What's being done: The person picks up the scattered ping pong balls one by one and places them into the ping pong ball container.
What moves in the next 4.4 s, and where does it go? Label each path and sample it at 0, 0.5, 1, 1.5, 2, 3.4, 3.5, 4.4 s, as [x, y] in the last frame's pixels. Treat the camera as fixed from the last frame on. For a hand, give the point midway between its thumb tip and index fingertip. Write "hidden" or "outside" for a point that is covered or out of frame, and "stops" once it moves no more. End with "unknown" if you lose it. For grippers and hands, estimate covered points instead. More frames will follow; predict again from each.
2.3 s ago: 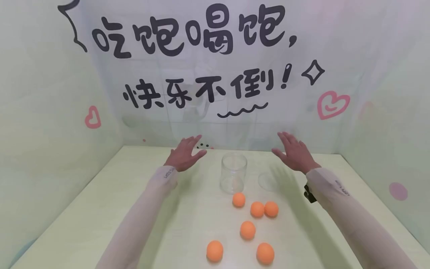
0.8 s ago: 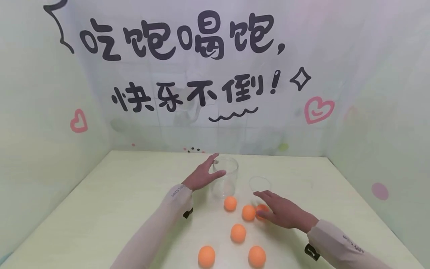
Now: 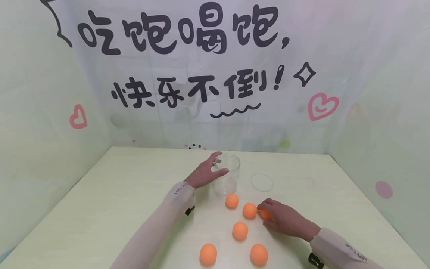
orange ping pong ball: [266, 213] [267, 213] [266, 199] [259, 175] [244, 159] [228, 161] [227, 161] [219, 183]
right hand: [254, 216] [255, 216] [255, 203] [248, 179] [233, 162] [218, 164] stops

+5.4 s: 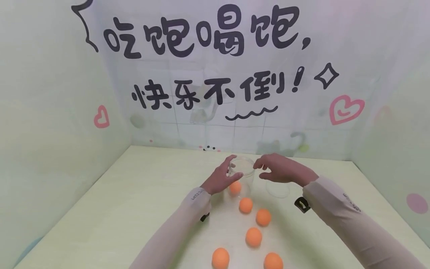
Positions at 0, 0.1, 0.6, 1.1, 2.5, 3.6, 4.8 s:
orange ping pong ball: [263, 217] [263, 217] [263, 217] [263, 217] [266, 220] [266, 169] [241, 164]
right hand: [251, 173] [253, 177] [255, 199] [252, 211] [254, 222] [252, 174] [231, 169]

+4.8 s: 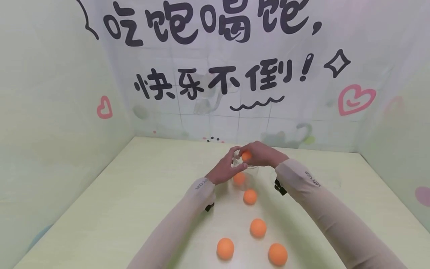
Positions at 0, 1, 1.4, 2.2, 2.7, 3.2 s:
orange ping pong ball: [247, 156] [246, 160] [248, 175] stops
right hand: [235, 161] [236, 159] [237, 160] [238, 160] [247, 163] [255, 184]

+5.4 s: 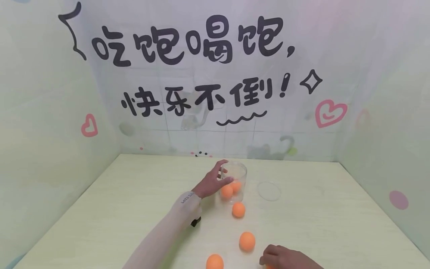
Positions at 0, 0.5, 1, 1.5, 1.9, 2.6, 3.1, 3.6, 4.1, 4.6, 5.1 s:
orange ping pong ball: [271, 265] [271, 241] [267, 205] [252, 170] [239, 163] [233, 170] [233, 171] [231, 185] stops
right hand: outside [257, 246] [253, 210] [238, 176] [226, 168] [222, 175] [220, 175] [222, 175] [221, 171] [231, 163] [231, 169]

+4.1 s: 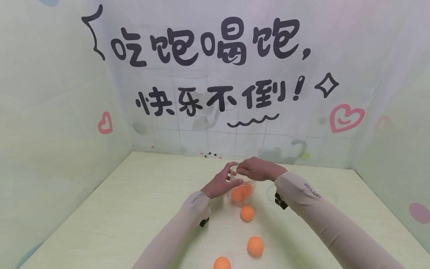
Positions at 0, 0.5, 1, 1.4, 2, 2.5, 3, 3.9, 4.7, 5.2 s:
orange ping pong ball: [247, 213] [247, 213] [247, 213] [247, 213] [247, 213] [248, 212] [248, 216] [235, 208] [218, 192] [222, 164]
left hand: [235, 171] [235, 171] [235, 170] [234, 172] [230, 197] [248, 213] [248, 218] [233, 210] [215, 193] [220, 165]
right hand: [231, 173] [242, 165] [241, 171] stops

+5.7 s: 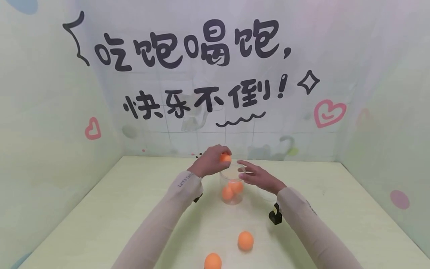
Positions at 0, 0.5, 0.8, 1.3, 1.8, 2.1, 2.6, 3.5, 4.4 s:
orange ping pong ball: [226, 158] [231, 166] [232, 167] [226, 181] stops
left hand: [223, 159] [229, 168] [230, 169] [229, 170] [228, 169] [223, 168] [208, 172] [211, 205] [218, 268]

